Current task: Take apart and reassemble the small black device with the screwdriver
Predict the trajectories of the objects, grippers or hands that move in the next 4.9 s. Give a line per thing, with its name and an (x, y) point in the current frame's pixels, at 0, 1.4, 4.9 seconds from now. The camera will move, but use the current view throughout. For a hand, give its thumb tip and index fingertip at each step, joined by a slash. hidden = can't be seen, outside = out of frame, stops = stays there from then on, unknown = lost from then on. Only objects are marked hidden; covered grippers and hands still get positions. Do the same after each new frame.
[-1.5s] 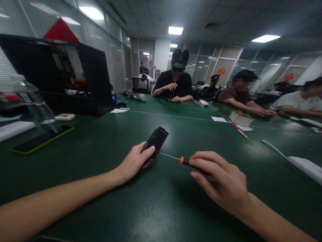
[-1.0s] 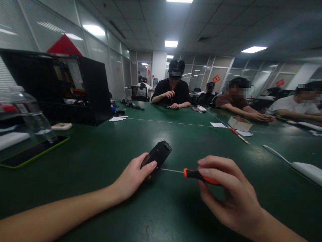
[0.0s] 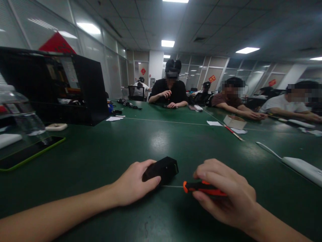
small black rectangular device: (160, 171) (159, 168) (163, 179)
orange and black screwdriver: (194, 188) (208, 180) (192, 158)
left hand: (161, 179)/(162, 172) (160, 172)/(160, 171) unknown
right hand: (198, 187)/(196, 177) (212, 180)/(211, 182) (194, 158)/(196, 140)

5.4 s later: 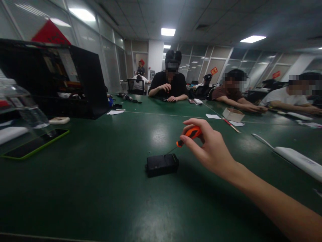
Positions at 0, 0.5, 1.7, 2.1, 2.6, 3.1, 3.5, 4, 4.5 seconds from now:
small black rectangular device: (162, 165) (162, 165) (162, 165) (162, 168) (163, 172) (160, 158) (160, 161) (158, 158) (156, 150)
orange and black screwdriver: (185, 139) (182, 133) (187, 136) (185, 146) (185, 149) (184, 150) (185, 156) (182, 151) (178, 152)
right hand: (183, 136)/(183, 125) (177, 128)/(180, 118) (191, 129)/(195, 115) (190, 136)/(192, 133) (188, 136)/(189, 134) (190, 151)/(196, 139) (192, 159)/(194, 147) (190, 154)/(189, 139) (182, 157)/(179, 148)

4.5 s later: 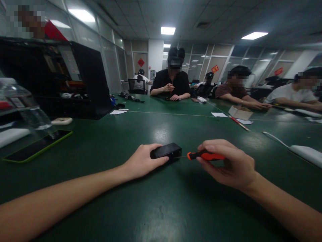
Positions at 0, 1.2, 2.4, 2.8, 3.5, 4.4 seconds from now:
orange and black screwdriver: (197, 155) (200, 154) (198, 149) (199, 151) stops
right hand: (200, 160)/(201, 151) (204, 156)/(207, 152) (200, 148)/(210, 138) stops

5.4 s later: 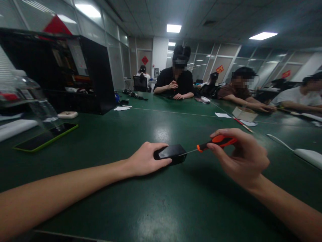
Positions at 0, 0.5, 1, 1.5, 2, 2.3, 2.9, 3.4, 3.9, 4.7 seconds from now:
small black rectangular device: (170, 154) (168, 150) (168, 150) (168, 150) (162, 138) (162, 133) (163, 134) (163, 140) (164, 146) (157, 134)
orange and black screwdriver: (205, 146) (198, 157) (203, 149) (202, 150) (194, 147) (194, 155) (190, 165) (185, 164) (186, 155) (184, 162)
left hand: (172, 159)/(172, 150) (170, 147)/(170, 147) (169, 147)/(169, 146) (169, 147)/(170, 146) (165, 140)/(164, 135) (164, 141)/(161, 126) (164, 144)/(162, 126) (166, 150)/(160, 136) (166, 137)/(170, 142) (163, 134)/(161, 133)
right hand: (207, 143)/(219, 131) (209, 165)/(201, 167) (213, 152)/(208, 143) (205, 156)/(206, 147) (195, 150)/(189, 148) (189, 145)/(181, 156) (182, 153)/(179, 162) (176, 166)/(174, 167) (180, 157)/(174, 151) (177, 161)/(170, 157)

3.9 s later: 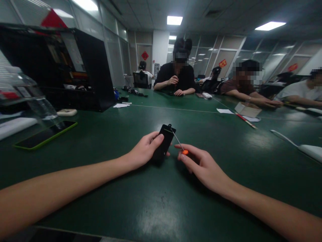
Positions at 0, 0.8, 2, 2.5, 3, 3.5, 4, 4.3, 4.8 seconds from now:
small black rectangular device: (164, 143) (157, 132) (159, 130) (158, 131) (159, 132) (159, 132) (174, 144) (172, 155) (173, 167)
orange and black screwdriver: (186, 153) (184, 160) (190, 162) (189, 163) (188, 165) (190, 162) (194, 160) (193, 155) (192, 159)
left hand: (165, 134)/(169, 139) (163, 131)/(160, 130) (164, 142)/(160, 126) (164, 143)/(160, 125) (164, 143)/(161, 125) (167, 144)/(161, 127) (180, 160)/(172, 135) (169, 159)/(170, 133) (180, 183)/(187, 159)
right hand: (180, 155)/(174, 148) (176, 159)/(170, 154) (180, 155)/(176, 147) (181, 152)/(175, 150) (179, 153)/(173, 156) (175, 158)/(173, 160) (176, 160)/(177, 161) (179, 154)/(185, 162) (178, 161)/(181, 169)

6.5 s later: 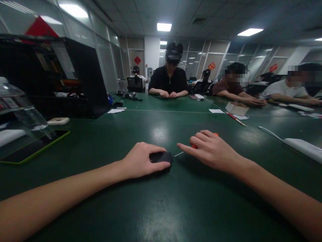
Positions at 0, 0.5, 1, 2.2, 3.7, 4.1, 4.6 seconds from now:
orange and black screwdriver: (195, 146) (203, 150) (180, 160) (196, 157) (194, 153) (199, 157) (199, 157)
right hand: (191, 150)/(178, 146) (191, 154)/(180, 149) (183, 162)/(178, 167) (189, 160)/(175, 156) (198, 159)/(196, 161) (201, 161)/(196, 163) (201, 161)/(196, 162)

